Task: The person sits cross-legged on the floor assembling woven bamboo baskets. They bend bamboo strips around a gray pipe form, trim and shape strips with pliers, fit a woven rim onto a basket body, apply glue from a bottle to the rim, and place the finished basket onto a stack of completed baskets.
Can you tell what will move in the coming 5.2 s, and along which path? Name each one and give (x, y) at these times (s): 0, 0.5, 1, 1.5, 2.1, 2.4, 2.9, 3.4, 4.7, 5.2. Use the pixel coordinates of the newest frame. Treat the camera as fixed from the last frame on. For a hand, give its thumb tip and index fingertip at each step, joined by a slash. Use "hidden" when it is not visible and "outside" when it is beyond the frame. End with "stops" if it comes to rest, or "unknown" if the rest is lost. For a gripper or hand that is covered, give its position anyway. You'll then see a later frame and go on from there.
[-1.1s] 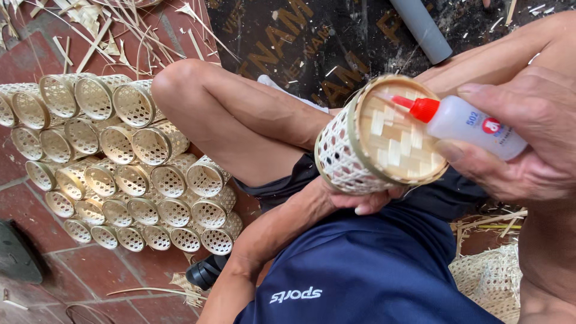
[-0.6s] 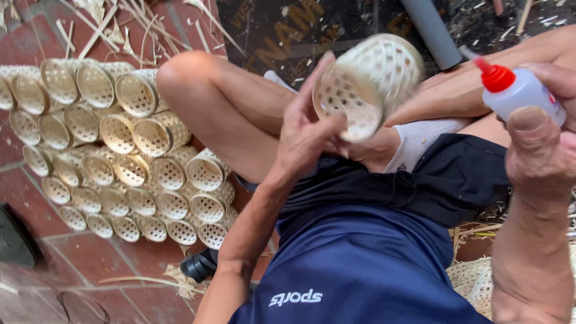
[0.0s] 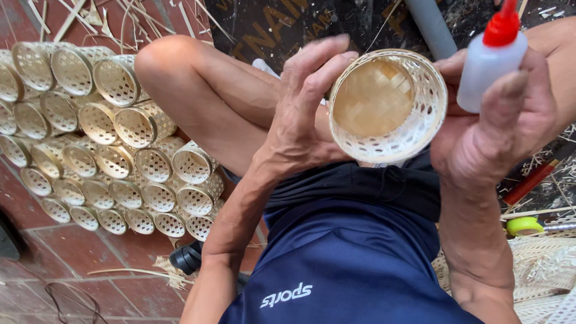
woven bamboo basket: (387, 106) (396, 178) (405, 200) (406, 175) (423, 176) (427, 188) (425, 184) (411, 191) outside (193, 23)
glue bottle with red cap: (491, 63) (427, 179) (408, 182) (421, 211) (413, 197) (482, 201) (439, 183) (407, 183) outside hidden
left hand: (370, 147)/(345, 57) (373, 222)/(371, 118) (380, 247)/(386, 148) (373, 181)/(371, 152) (388, 176)/(388, 148) (380, 195)/(402, 145) (395, 211)/(397, 144) (386, 216)/(378, 139) outside unknown
right hand: (503, 102)/(481, 77) (437, 210)/(450, 165) (414, 221)/(419, 182) (447, 256)/(434, 215) (435, 233)/(425, 182) (454, 193)/(463, 191) (446, 211)/(453, 188) (424, 225)/(414, 179) outside unknown

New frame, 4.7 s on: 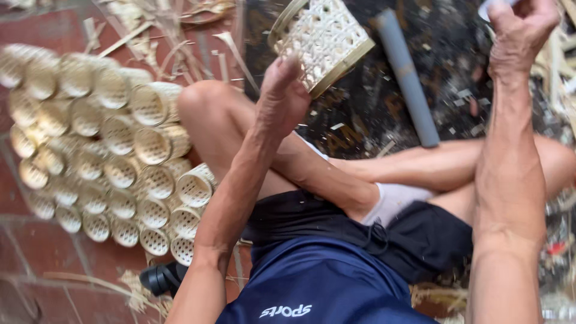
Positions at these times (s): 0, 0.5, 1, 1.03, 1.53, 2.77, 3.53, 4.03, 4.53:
woven bamboo basket: (321, 42) (238, 91) (189, 119) (193, 116) (184, 146) (184, 146) (184, 146) hidden hidden
glue bottle with red cap: (491, 9) hidden hidden hidden hidden outside stops
bamboo rim ring: hidden hidden hidden hidden hidden hidden (424, 121) (464, 65) (477, 65)
teal plastic clip: hidden hidden hidden hidden hidden outside (514, 151) outside outside

